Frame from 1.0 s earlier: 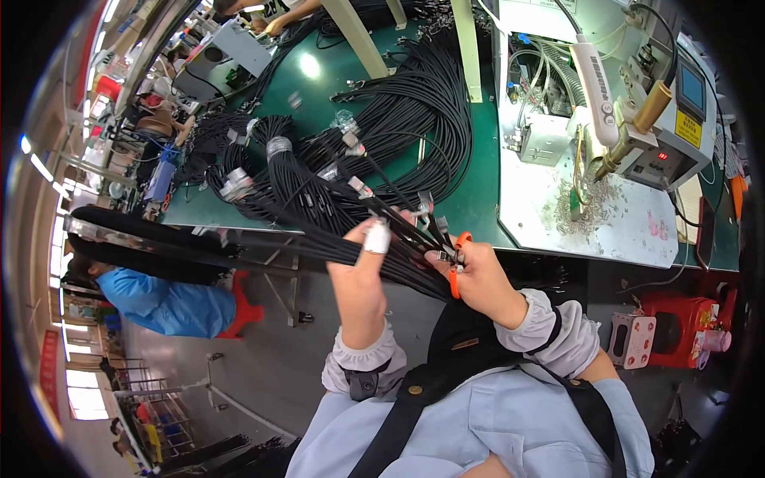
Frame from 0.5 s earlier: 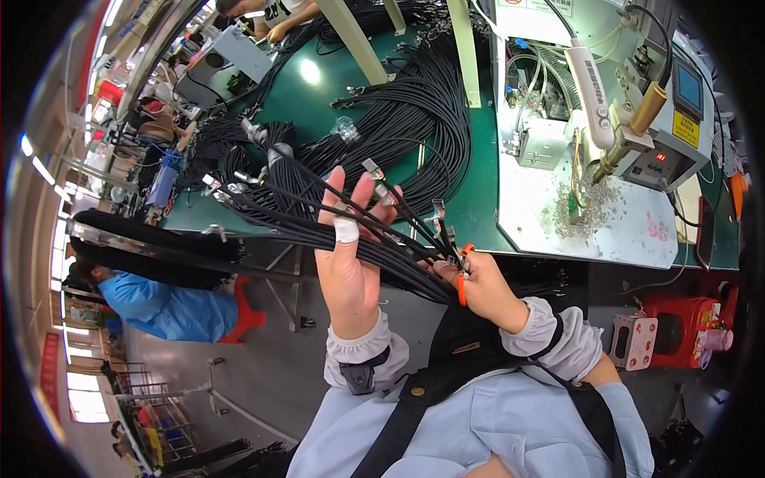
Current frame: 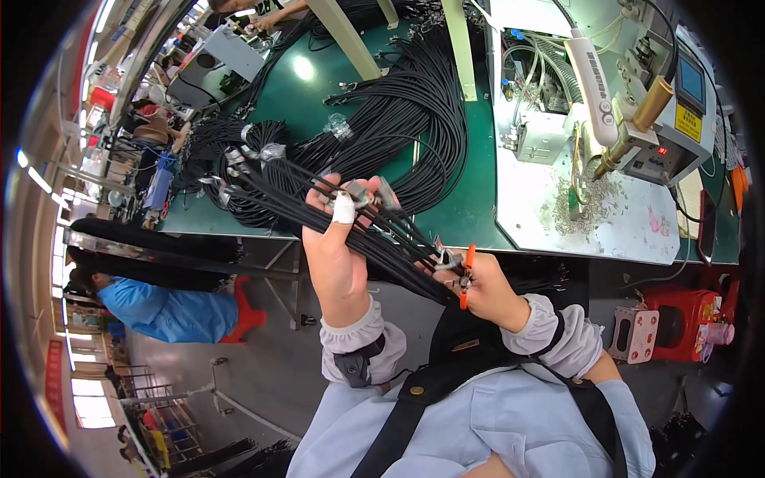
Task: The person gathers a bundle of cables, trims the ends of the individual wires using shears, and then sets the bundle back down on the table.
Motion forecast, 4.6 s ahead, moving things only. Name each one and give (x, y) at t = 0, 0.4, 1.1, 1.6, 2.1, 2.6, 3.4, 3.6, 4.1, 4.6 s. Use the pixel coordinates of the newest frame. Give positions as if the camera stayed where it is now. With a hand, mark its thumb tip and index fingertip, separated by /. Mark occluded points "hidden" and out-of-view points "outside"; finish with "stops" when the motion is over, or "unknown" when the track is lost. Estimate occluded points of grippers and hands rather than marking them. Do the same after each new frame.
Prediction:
bundle of black cables with connectors: (380, 243) (389, 244) (410, 261) (387, 268) (370, 289) (408, 245) (436, 248) (442, 252) (452, 257) (476, 266)
orange-handled shears: (465, 276) (467, 278) (479, 265) (471, 282) (509, 271) (469, 276) (503, 285) (514, 292) (511, 297) (604, 298)
left hand: (347, 197)/(344, 178) (361, 201)/(372, 178) (409, 234)/(426, 220) (335, 220)/(369, 207) (282, 227)/(309, 216) (445, 246)/(454, 232) (481, 250)/(484, 233) (485, 256)/(488, 239) (496, 267)/(496, 247) (512, 285)/(517, 264)
right hand: (440, 271)/(431, 263) (439, 271)/(430, 260) (449, 253)/(445, 258) (446, 292)/(442, 271) (474, 266)/(472, 257) (442, 276)/(439, 265) (487, 285)/(489, 274) (489, 288)/(489, 281) (502, 304)/(499, 298) (559, 289)/(561, 267)

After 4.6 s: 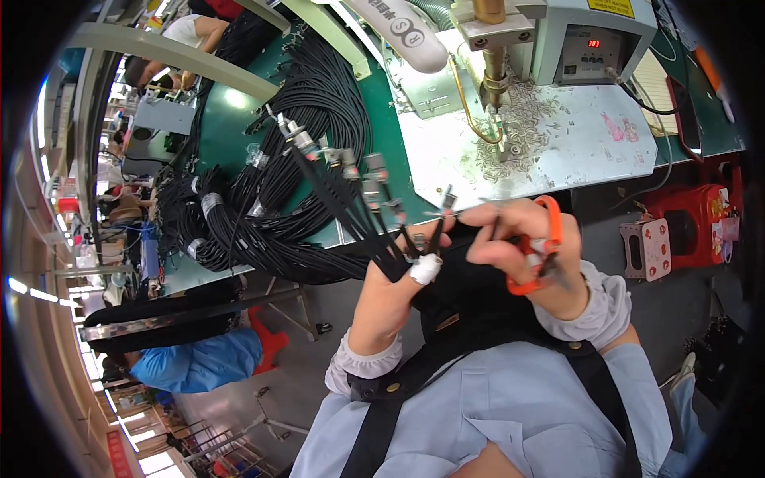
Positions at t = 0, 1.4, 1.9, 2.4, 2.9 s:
bundle of black cables with connectors: (388, 253) (406, 252) (404, 251) (413, 256) (406, 266)
orange-handled shears: (544, 253) (467, 304) (560, 277) (500, 315) (507, 293)
left hand: (434, 261)/(438, 235) (460, 264)/(415, 202) (447, 266)/(454, 250) (455, 270)/(429, 212) (454, 281)/(408, 202)
right hand: (475, 258)/(473, 231) (456, 273)/(455, 274) (496, 240)/(493, 215) (468, 283)/(460, 259) (457, 278)/(457, 253)

